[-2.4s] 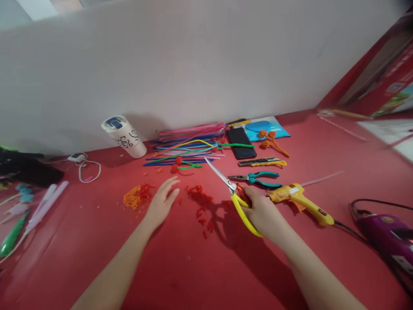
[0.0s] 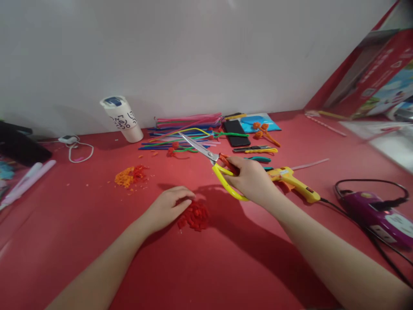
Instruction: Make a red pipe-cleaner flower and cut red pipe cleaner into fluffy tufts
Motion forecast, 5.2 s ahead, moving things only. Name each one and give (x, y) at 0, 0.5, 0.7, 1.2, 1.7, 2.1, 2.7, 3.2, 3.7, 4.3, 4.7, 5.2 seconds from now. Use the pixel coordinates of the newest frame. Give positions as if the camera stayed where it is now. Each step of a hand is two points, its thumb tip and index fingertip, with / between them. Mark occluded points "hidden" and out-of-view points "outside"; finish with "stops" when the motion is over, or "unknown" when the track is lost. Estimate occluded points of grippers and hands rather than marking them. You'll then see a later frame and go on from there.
yellow and red handled scissors: (215, 159) (212, 177) (213, 177) (212, 178) (209, 181) (206, 185) (211, 189) (221, 185) (217, 198) stops
short red pipe-cleaner piece: hidden hidden hidden hidden (183, 199) (186, 195) (186, 186) (187, 176) (180, 173) stops
left hand: (190, 199)/(197, 200) (205, 223)/(211, 227) (195, 206)/(201, 207) (183, 201)/(191, 199) (181, 202)/(188, 200) (182, 200)/(186, 197) (212, 203)/(207, 200) (190, 181)/(188, 183) (184, 177)/(184, 180) stops
right hand: (225, 176)/(230, 176) (222, 194)/(220, 189) (220, 191)/(222, 190) (219, 193)/(219, 190) (217, 197)/(217, 194) (214, 202)/(216, 200) (208, 203)/(216, 205) (218, 202)/(224, 192) (215, 211)/(225, 208) (213, 213)/(225, 211) (212, 212)/(226, 213) (214, 208)/(227, 211)

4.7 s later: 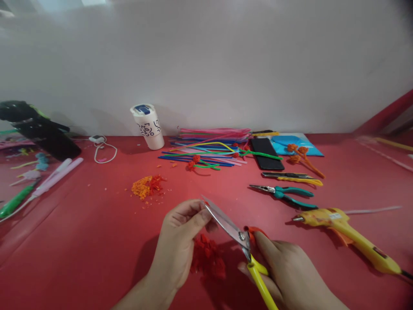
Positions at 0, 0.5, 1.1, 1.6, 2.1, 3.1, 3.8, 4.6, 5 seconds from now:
yellow and red handled scissors: (245, 240) (243, 237) (269, 216) (268, 235) (241, 236) (244, 238) (274, 213) (263, 218) (262, 218)
short red pipe-cleaner piece: (206, 204) (204, 202) (251, 253) (244, 244) (206, 204) (204, 203) (249, 249) (215, 213) (208, 222)
left hand: (211, 211)/(210, 214) (210, 209)/(210, 211) (255, 261)/(257, 268) (247, 253)/(243, 251) (210, 211)/(210, 214) (210, 209)/(210, 211) (254, 258)/(251, 262) (219, 213)/(217, 228) (208, 210)/(213, 208)
right hand: (239, 258)/(257, 262) (242, 253)/(258, 260) (254, 247)/(253, 248) (252, 247)/(265, 258) (242, 256)/(254, 256) (241, 257)/(258, 262) (254, 243)/(251, 241) (253, 251)/(257, 250) (253, 247)/(257, 246)

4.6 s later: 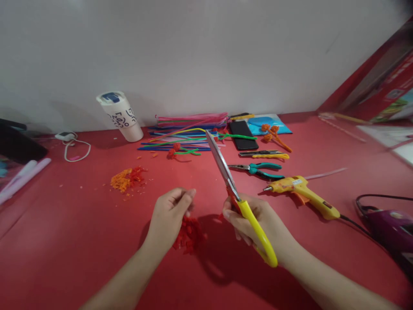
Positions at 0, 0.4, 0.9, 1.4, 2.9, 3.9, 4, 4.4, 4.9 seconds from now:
yellow and red handled scissors: (233, 190) (233, 191) (229, 188) (225, 192) (215, 208) (233, 187) (233, 188) (221, 202) (216, 209)
pile of red pipe-cleaner snippets: (189, 234) (189, 234) (204, 257) stops
short red pipe-cleaner piece: (192, 193) (187, 203) hidden hidden hidden hidden hidden hidden hidden
short red pipe-cleaner piece: (220, 217) (220, 217) (220, 212) (209, 204) (173, 182) (222, 219) (221, 217) (191, 189) (175, 182)
left hand: (195, 192)/(194, 206) (186, 192)/(191, 190) (215, 221)/(219, 220) (211, 210)/(208, 209) (179, 190)/(179, 192) (222, 220)/(224, 222) (222, 220)/(223, 222) (192, 196)/(190, 195) (179, 189)/(178, 189)
right hand: (225, 219)/(229, 218) (226, 217)/(229, 215) (226, 214)/(227, 212) (219, 213)/(229, 214) (217, 222)/(228, 222) (221, 212)/(223, 216) (221, 214)/(225, 217) (216, 222)/(230, 217) (217, 226)/(228, 225)

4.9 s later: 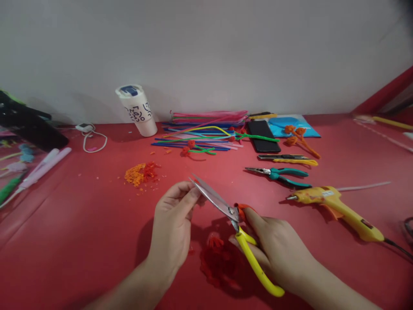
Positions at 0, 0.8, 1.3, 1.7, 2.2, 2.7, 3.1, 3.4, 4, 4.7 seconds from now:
yellow and red handled scissors: (234, 214) (233, 213) (233, 212) (256, 186) (241, 200) (245, 195) (239, 196) (249, 181) (250, 177) (253, 174)
short red pipe-cleaner piece: (196, 183) (193, 182) (193, 182) (231, 211) (238, 226) (235, 218) hidden hidden hidden hidden
short red pipe-cleaner piece: hidden hidden hidden hidden hidden hidden hidden hidden outside (261, 247)
left hand: (198, 190)/(198, 191) (197, 189)/(198, 189) (196, 189)/(196, 189) (232, 216)/(231, 216) (242, 232)/(240, 228) (230, 216)/(229, 217) (213, 206)/(216, 209) (203, 195)/(198, 207) (230, 231)/(229, 231) outside
right hand: (234, 232)/(247, 233) (233, 230)/(245, 232) (232, 229)/(246, 233) (241, 211)/(239, 209) (241, 227)/(245, 227) (241, 222)/(245, 223) (241, 224)/(239, 225) (252, 201)/(256, 200) (258, 197)/(260, 196) (259, 197)/(260, 194)

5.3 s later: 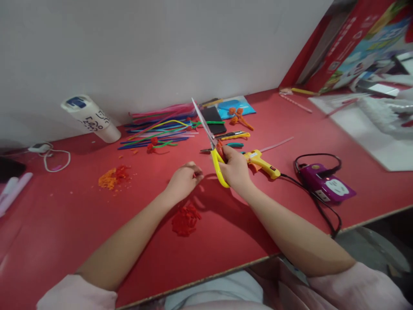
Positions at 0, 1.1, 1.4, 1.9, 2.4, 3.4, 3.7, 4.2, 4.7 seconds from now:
yellow and red handled scissors: (214, 142) (194, 161) (176, 174) (181, 181) (182, 182) (185, 193) stops
short red pipe-cleaner piece: (196, 176) (184, 188) (177, 191) (180, 192) (178, 190) (140, 177) stops
left hand: (201, 175)/(203, 178) (185, 188)/(183, 191) (181, 193)/(177, 190) (181, 195)/(179, 194) (176, 194)/(176, 195) (145, 180)/(145, 179) stops
right hand: (214, 159)/(218, 161) (194, 178)/(200, 179) (173, 193)/(182, 192) (179, 198)/(186, 197) (182, 196)/(191, 195) (183, 204)/(194, 199) (182, 204)/(193, 198) (183, 204)/(195, 200) (182, 202)/(196, 201)

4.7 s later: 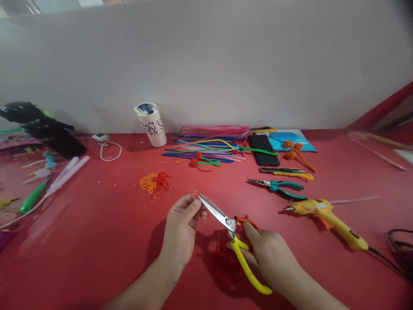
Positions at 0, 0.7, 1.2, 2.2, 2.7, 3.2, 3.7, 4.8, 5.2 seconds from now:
yellow and red handled scissors: (230, 225) (247, 203) (238, 217) (231, 224) (233, 221) (246, 204) (241, 213) (229, 223) (228, 222)
short red pipe-cleaner piece: (197, 195) (236, 228) (207, 202) (200, 196) (206, 200) (237, 233) (219, 210) (197, 196) (196, 195)
left hand: (200, 200)/(200, 200) (236, 231)/(236, 234) (208, 206)/(207, 206) (203, 202)/(203, 203) (208, 205)/(208, 205) (238, 233)/(238, 235) (219, 215)/(218, 214) (200, 200)/(201, 202) (199, 200)/(201, 201)
right hand: (232, 240)/(245, 243) (237, 225)/(238, 225) (234, 238)/(243, 233) (232, 241)/(242, 237) (233, 233)/(242, 238) (236, 227)/(239, 230) (234, 231)/(247, 234) (228, 240)/(240, 238) (229, 241)/(242, 238)

